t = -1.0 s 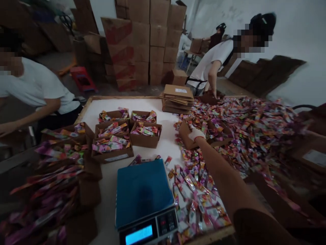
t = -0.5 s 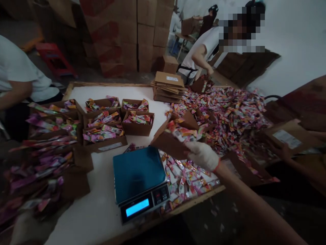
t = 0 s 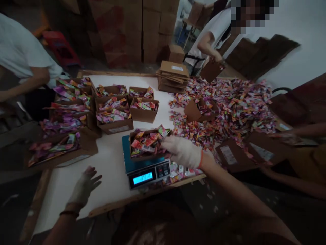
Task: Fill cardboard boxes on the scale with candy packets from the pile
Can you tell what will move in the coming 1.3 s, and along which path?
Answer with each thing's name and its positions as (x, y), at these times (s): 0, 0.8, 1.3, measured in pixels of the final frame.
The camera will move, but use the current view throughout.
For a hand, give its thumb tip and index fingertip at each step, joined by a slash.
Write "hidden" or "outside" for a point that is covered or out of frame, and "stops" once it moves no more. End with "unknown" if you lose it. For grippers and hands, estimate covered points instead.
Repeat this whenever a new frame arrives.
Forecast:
small cardboard box of candy packets: (148, 144) (149, 151) (149, 151)
left hand: (95, 171)/(95, 171) (107, 192)/(107, 189) (102, 176)/(102, 175)
right hand: (167, 151)/(162, 149) (153, 146)/(146, 145) (199, 136)/(194, 124)

